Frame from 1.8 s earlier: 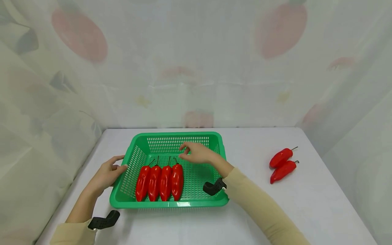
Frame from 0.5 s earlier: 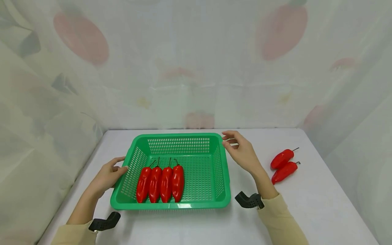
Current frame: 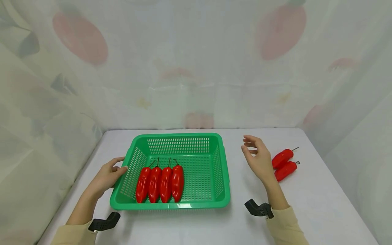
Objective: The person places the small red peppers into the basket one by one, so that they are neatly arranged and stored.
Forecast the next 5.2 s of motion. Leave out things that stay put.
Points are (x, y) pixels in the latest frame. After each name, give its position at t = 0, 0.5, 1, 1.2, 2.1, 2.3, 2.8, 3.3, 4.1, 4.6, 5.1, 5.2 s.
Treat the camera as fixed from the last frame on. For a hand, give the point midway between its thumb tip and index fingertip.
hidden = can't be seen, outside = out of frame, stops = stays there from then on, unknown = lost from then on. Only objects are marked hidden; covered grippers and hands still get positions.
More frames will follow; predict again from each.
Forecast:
red pepper: (285, 171) (285, 171) (285, 171) (285, 171) (284, 172) (284, 172) (284, 173) (289, 165) (273, 148) (261, 141) (246, 138) (242, 138)
right hand: (240, 142) (270, 144) (297, 152) (300, 157) (292, 168) (291, 168) (292, 168) (296, 158) (277, 138) (264, 131) (247, 127) (244, 127)

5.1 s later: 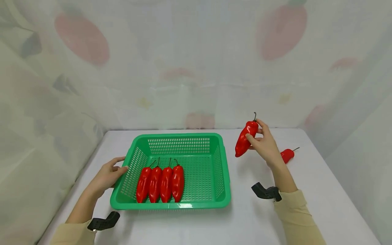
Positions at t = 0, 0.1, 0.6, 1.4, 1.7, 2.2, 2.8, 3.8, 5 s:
red pepper: (246, 138) (243, 139) (229, 141) (212, 145) (206, 149) (197, 157) (192, 163) (189, 172) (191, 176)
right hand: (248, 127) (244, 127) (229, 129) (208, 134) (202, 136) (192, 145) (186, 152) (182, 161) (184, 167)

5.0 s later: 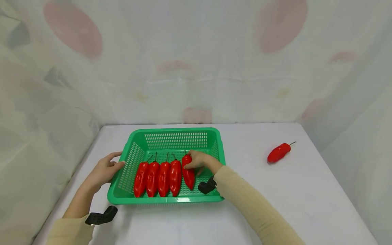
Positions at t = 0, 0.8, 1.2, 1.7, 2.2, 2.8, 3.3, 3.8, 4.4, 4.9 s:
right hand: (181, 162) (182, 163) (181, 165) (181, 165) (183, 162) (185, 153) (190, 140) (203, 133) (222, 132) (246, 129)

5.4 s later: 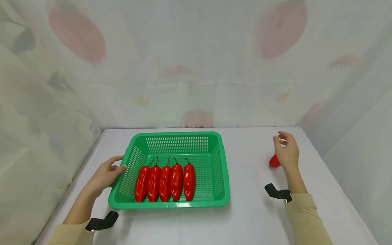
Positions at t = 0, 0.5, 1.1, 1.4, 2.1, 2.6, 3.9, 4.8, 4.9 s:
red pepper: (279, 158) (279, 158) (281, 157) (281, 157) (278, 157) (278, 157) (275, 152) (260, 141) (257, 140)
right hand: (274, 135) (285, 145) (287, 154) (286, 155) (280, 153) (277, 152) (273, 145) (258, 131) (255, 130)

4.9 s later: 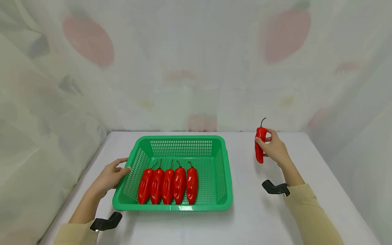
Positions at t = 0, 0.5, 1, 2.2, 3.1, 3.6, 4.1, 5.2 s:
red pepper: (260, 144) (245, 143) (233, 142) (210, 156) (205, 161) (203, 164) (203, 170) (202, 180)
right hand: (259, 134) (243, 133) (230, 131) (204, 146) (200, 150) (198, 153) (197, 159) (196, 169)

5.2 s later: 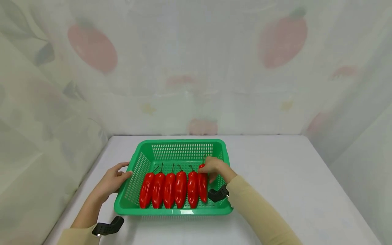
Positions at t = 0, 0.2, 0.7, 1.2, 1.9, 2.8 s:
right hand: (198, 172) (198, 174) (197, 173) (198, 174) (198, 176) (202, 154)

